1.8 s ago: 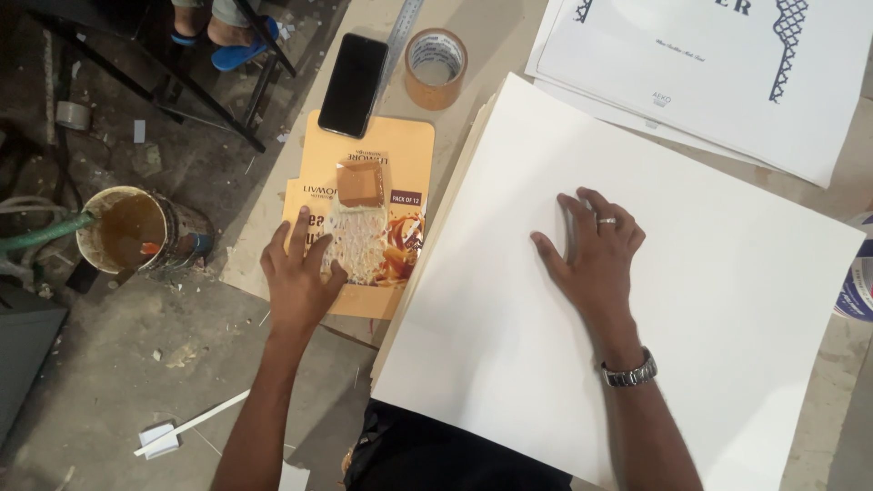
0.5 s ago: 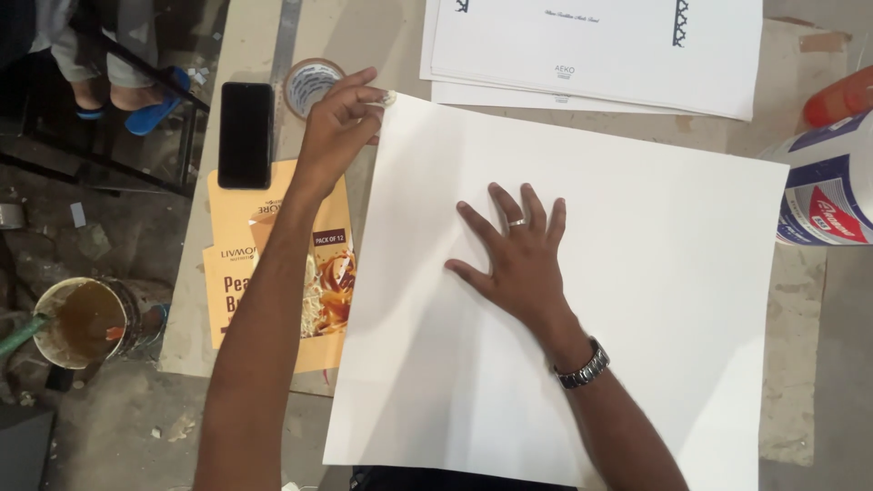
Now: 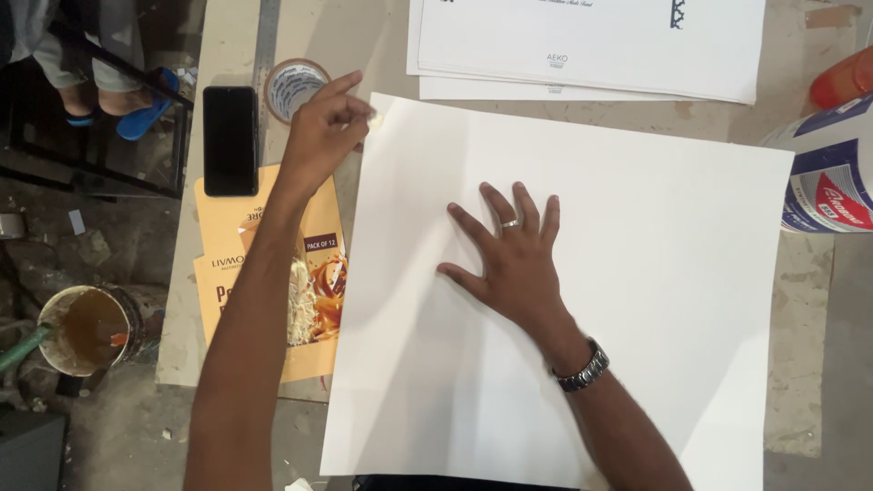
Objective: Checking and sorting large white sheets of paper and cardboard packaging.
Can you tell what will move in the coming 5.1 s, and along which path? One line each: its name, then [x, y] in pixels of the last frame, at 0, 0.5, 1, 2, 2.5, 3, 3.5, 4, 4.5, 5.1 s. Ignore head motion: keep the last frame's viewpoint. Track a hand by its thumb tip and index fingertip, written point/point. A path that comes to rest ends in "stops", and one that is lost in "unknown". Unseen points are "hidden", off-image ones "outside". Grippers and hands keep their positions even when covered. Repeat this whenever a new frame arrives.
left hand: [363, 124]/[371, 116] [356, 114]/[369, 107] [355, 95]/[369, 80] [351, 144]/[369, 131] [346, 281]/[356, 275] [332, 457]/[334, 456] [325, 452]/[334, 439] [316, 444]/[340, 424] [299, 336]/[318, 301] [352, 121]/[367, 97]

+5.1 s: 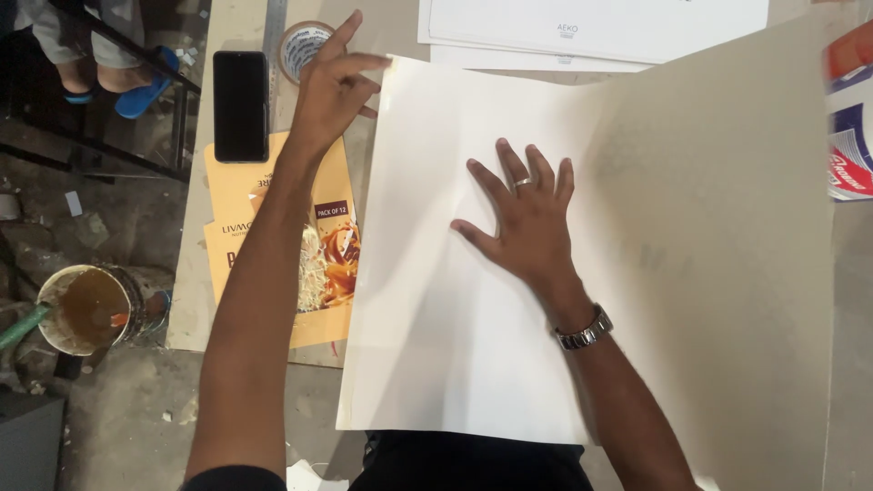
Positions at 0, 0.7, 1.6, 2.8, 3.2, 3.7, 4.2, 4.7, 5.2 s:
large white sheet with printed reverse: [593, 262] [601, 268] [592, 270] [610, 273] [554, 258] [585, 215] outside outside outside
left hand: [372, 84]/[388, 60] [365, 122]/[383, 113] [348, 418]/[358, 409] [481, 441]/[492, 361] [478, 433]/[475, 356] [507, 457]/[492, 438] [496, 398]/[477, 353] [479, 390]/[461, 355] [479, 386]/[461, 350]
right hand: [453, 226]/[474, 166] [453, 229]/[473, 170] [469, 221]/[489, 164] [522, 237]/[538, 183] [511, 436]/[497, 346] [536, 369]/[516, 319] [569, 49]/[586, 49] [562, 45]/[575, 60] [572, 26]/[590, 46]

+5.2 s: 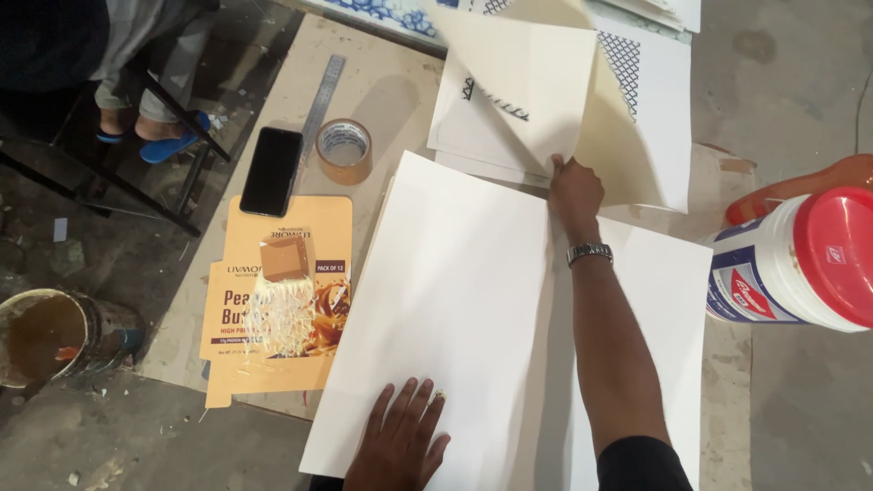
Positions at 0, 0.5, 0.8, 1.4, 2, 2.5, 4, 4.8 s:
large white sheet with printed reverse: [559, 89] [560, 93] [561, 88] [550, 97] [538, 105] [509, 54] hidden hidden
left hand: [445, 439]/[436, 396] [442, 433]/[434, 395] [441, 430]/[434, 394] [440, 428]/[433, 394] [439, 429]/[434, 397] [441, 431]/[436, 395] [357, 474]/[346, 382] [303, 302]/[287, 273]
right hand: [555, 157]/[566, 174] [547, 166]/[557, 186] [526, 176]/[544, 179] [544, 190]/[548, 174] [523, 200]/[544, 157] [525, 178]/[539, 152] [487, 224]/[517, 193] [488, 214]/[498, 194]

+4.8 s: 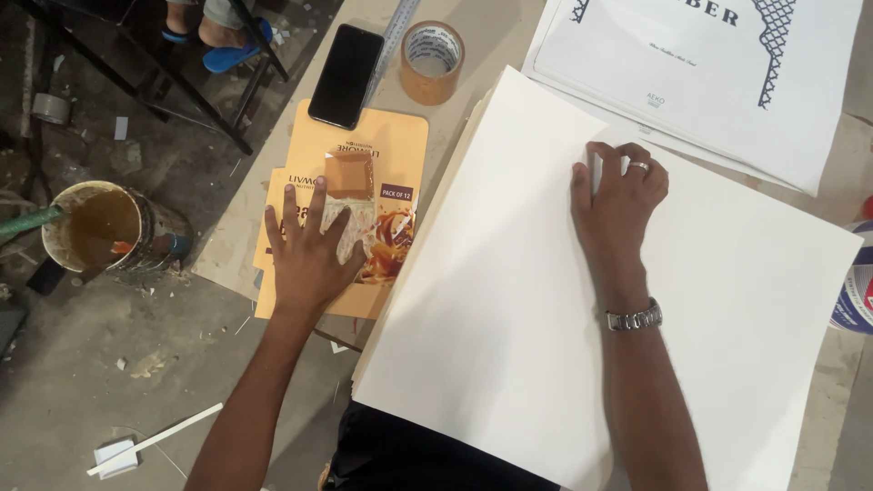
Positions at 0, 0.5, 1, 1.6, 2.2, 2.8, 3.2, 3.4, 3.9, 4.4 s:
left hand: [357, 246]/[343, 213] [349, 231]/[376, 201] [497, 111]/[514, 81] [490, 105]/[503, 93] [493, 97]/[507, 83] [440, 207]/[459, 196] [390, 354]/[404, 347] [368, 402]/[383, 398] [378, 360]/[395, 347] [382, 356]/[406, 345]
right hand: [578, 169]/[594, 146] [564, 183]/[596, 148] [567, 186]/[592, 146] [566, 186]/[593, 146] [565, 185]/[593, 144] [568, 184]/[592, 145] stops

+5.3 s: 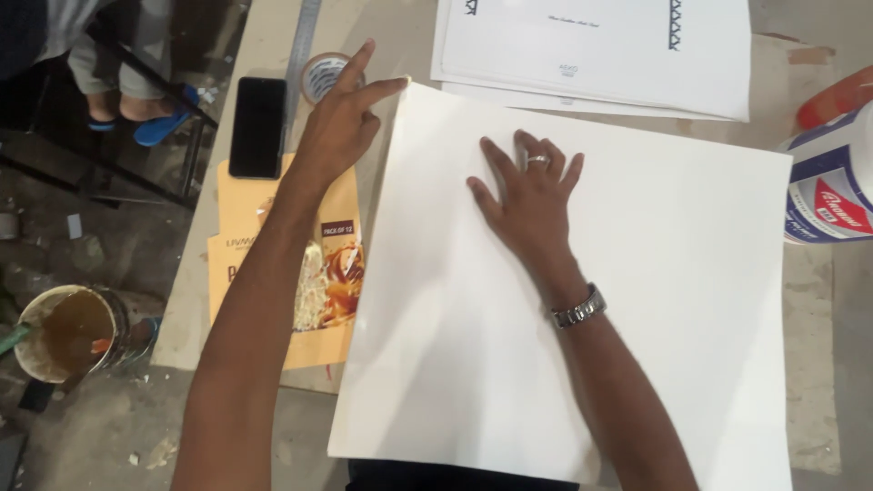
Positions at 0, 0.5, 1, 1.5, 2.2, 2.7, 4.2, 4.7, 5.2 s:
large white sheet with printed reverse: [573, 297] [573, 297] [573, 297] [573, 297] [563, 311] [560, 271] [608, 94] [579, 36] [606, 21]
left hand: [364, 120]/[403, 84] [365, 175]/[393, 162] [339, 355]/[358, 339] [326, 477]/[301, 443] [450, 480]/[450, 391] [476, 485]/[480, 465] [481, 414]/[472, 374] stops
right hand: [473, 184]/[487, 142] [470, 184]/[486, 143] [470, 187]/[486, 147] [468, 188]/[483, 146] [483, 411]/[481, 343] [561, 386]/[534, 326] [535, 99]/[571, 55] [527, 112]/[572, 53] [539, 112]/[565, 75]

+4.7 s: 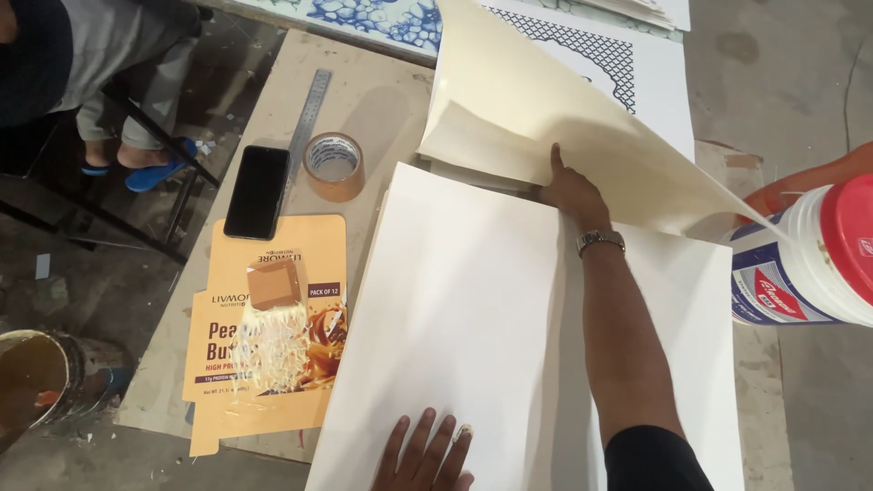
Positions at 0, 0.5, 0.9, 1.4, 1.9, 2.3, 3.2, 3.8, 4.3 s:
large white sheet with printed reverse: [566, 130] [588, 120] [592, 96] [609, 88] [595, 105] [588, 109] [599, 102] [599, 104] [582, 109]
right hand: [521, 187]/[560, 143] [530, 188]/[553, 159] [527, 186]/[542, 170] [529, 178]/[542, 167] [535, 159]/[561, 153] [534, 159]/[550, 172] [533, 160]/[559, 153] stops

